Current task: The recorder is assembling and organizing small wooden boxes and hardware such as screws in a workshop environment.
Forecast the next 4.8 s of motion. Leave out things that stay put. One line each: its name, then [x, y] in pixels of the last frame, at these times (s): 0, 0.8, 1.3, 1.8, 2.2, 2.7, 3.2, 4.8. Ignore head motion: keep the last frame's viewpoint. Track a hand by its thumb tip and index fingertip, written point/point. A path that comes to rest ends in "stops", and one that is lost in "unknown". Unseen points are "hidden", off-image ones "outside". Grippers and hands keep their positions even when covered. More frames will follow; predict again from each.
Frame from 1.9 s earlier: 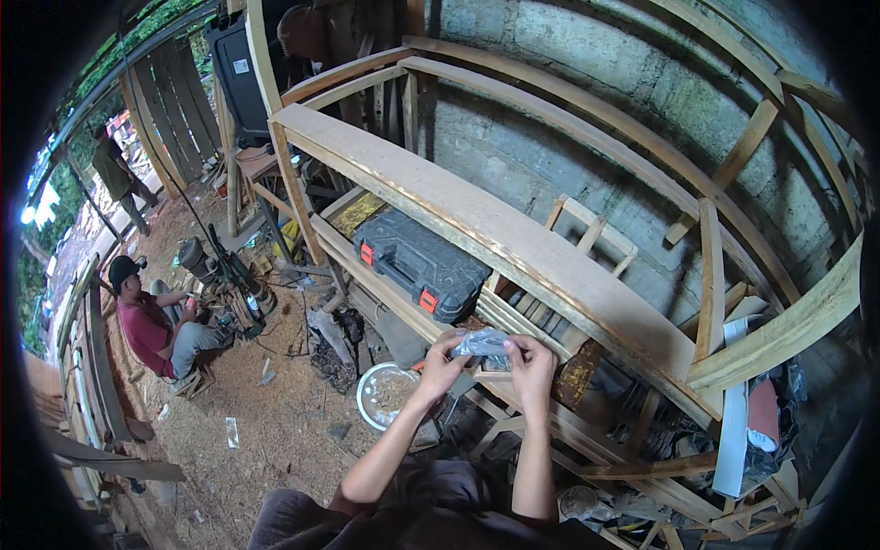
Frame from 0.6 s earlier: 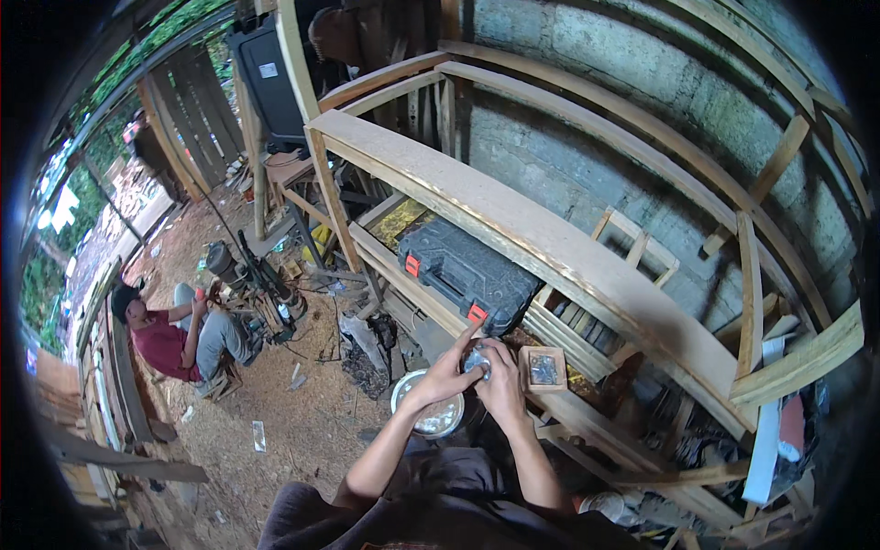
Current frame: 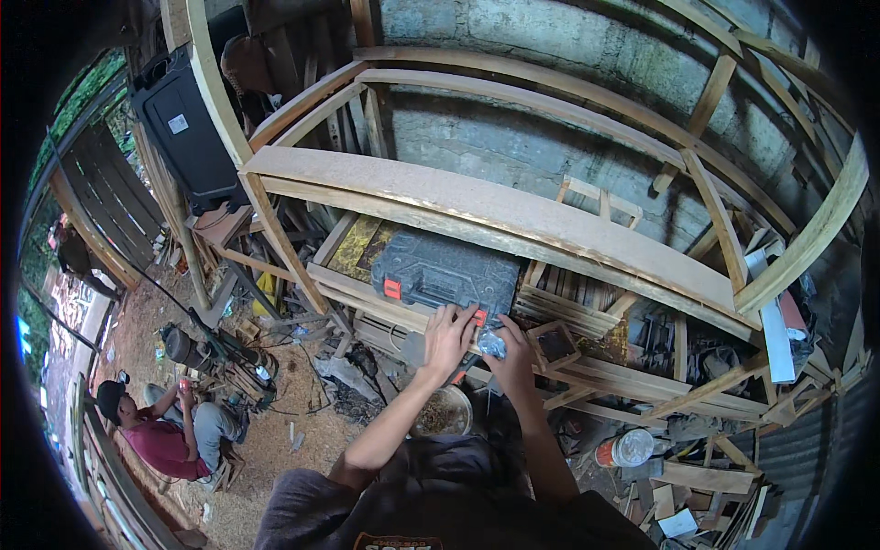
clear plastic bag of screws: [491, 344] [466, 352] [435, 333] [450, 339] [449, 340] [462, 327] [450, 339] [475, 364]
left hand: [473, 324]/[473, 305] [409, 319]/[399, 294] [405, 317]/[399, 303] [443, 310]/[443, 299] [439, 308]/[439, 296] [442, 290]/[442, 279] [439, 303]/[440, 291] [465, 342]/[460, 325]
right hand: [487, 354]/[495, 336] [465, 362]/[466, 340] [434, 346]/[439, 326] [446, 351]/[452, 329] [447, 354]/[452, 331] [460, 346]/[462, 318] [452, 352]/[452, 328] [477, 373]/[472, 354]

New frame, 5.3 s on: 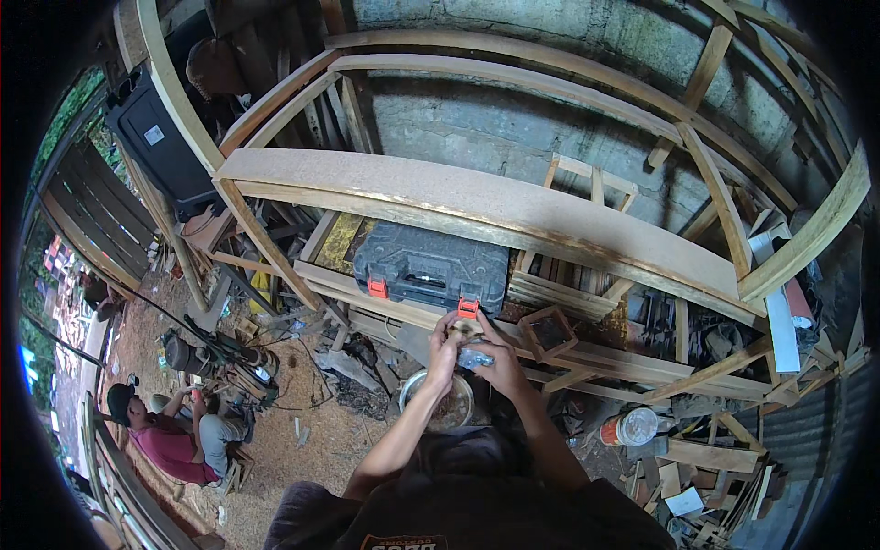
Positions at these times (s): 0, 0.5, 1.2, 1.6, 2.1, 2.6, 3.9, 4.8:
clear plastic bag of screws: [474, 357] [478, 344] [468, 350] [470, 355] [457, 350] [458, 318] hidden hidden
left hand: [460, 335]/[458, 312] [449, 323]/[448, 303] [396, 305]/[372, 295] [416, 317]/[407, 294] [425, 304]/[424, 289] [427, 254]/[425, 241] [401, 299]/[386, 277] [389, 309]/[383, 284]
right hand: [472, 366]/[467, 347] [477, 354]/[474, 334] [467, 359]/[466, 335] [468, 366]/[470, 337] [453, 362]/[452, 335] [458, 333]/[453, 305] [474, 315]/[476, 302] [477, 321]/[479, 308]

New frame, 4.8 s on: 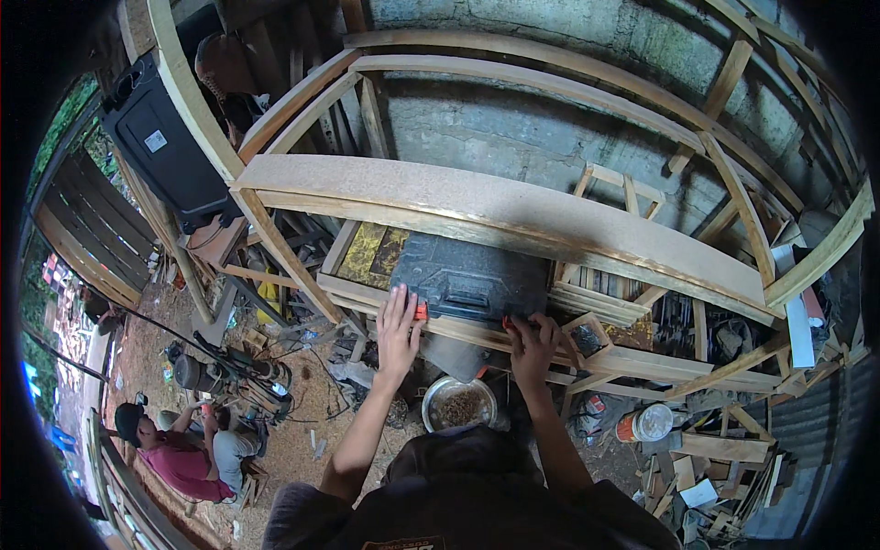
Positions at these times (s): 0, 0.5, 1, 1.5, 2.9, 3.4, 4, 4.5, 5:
left hand: [421, 322]/[415, 297] [437, 328]/[430, 306] [497, 335]/[493, 319] [508, 332]/[497, 321] [497, 330]/[484, 309] [498, 328]/[485, 310] [416, 325]/[400, 289] [419, 319]/[406, 289] [416, 316]/[406, 291]
right hand: [512, 330]/[515, 317] [510, 332]/[516, 322] [516, 317]/[515, 311] [514, 311]/[516, 307] [516, 329]/[514, 319] [517, 315]/[518, 309] [448, 326]/[445, 315] [430, 319]/[427, 304] [430, 315]/[429, 304]

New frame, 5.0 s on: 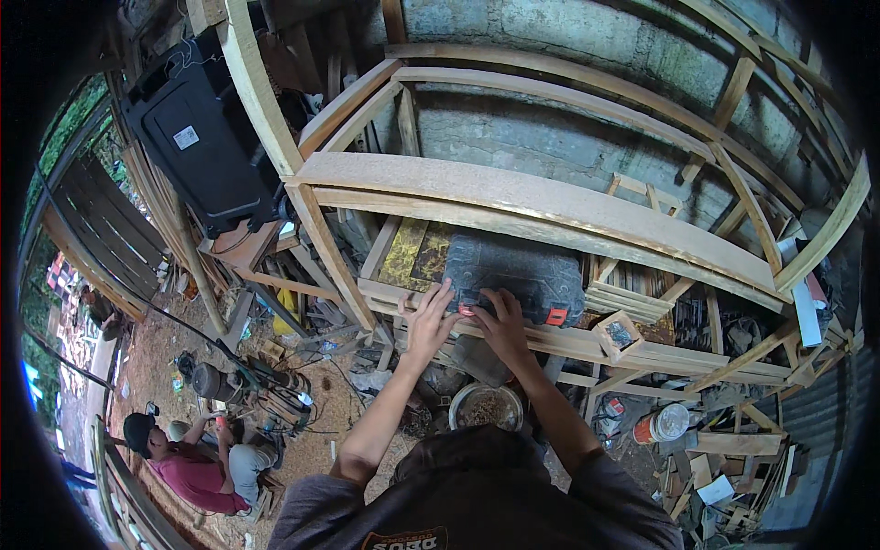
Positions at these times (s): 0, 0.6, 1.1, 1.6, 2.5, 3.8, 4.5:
small square wooden box of screws: [617, 334] [617, 334] [617, 334] [617, 334] [568, 478] outside outside
left hand: [459, 318]/[451, 294] [465, 318]/[459, 291] [477, 323]/[468, 297] [582, 369]/[577, 340] [571, 483]/[513, 486] outside outside
right hand: [473, 318]/[473, 307] [473, 305]/[473, 290] [485, 325]/[486, 308] [601, 367]/[609, 346] [579, 483]/[576, 471] outside outside

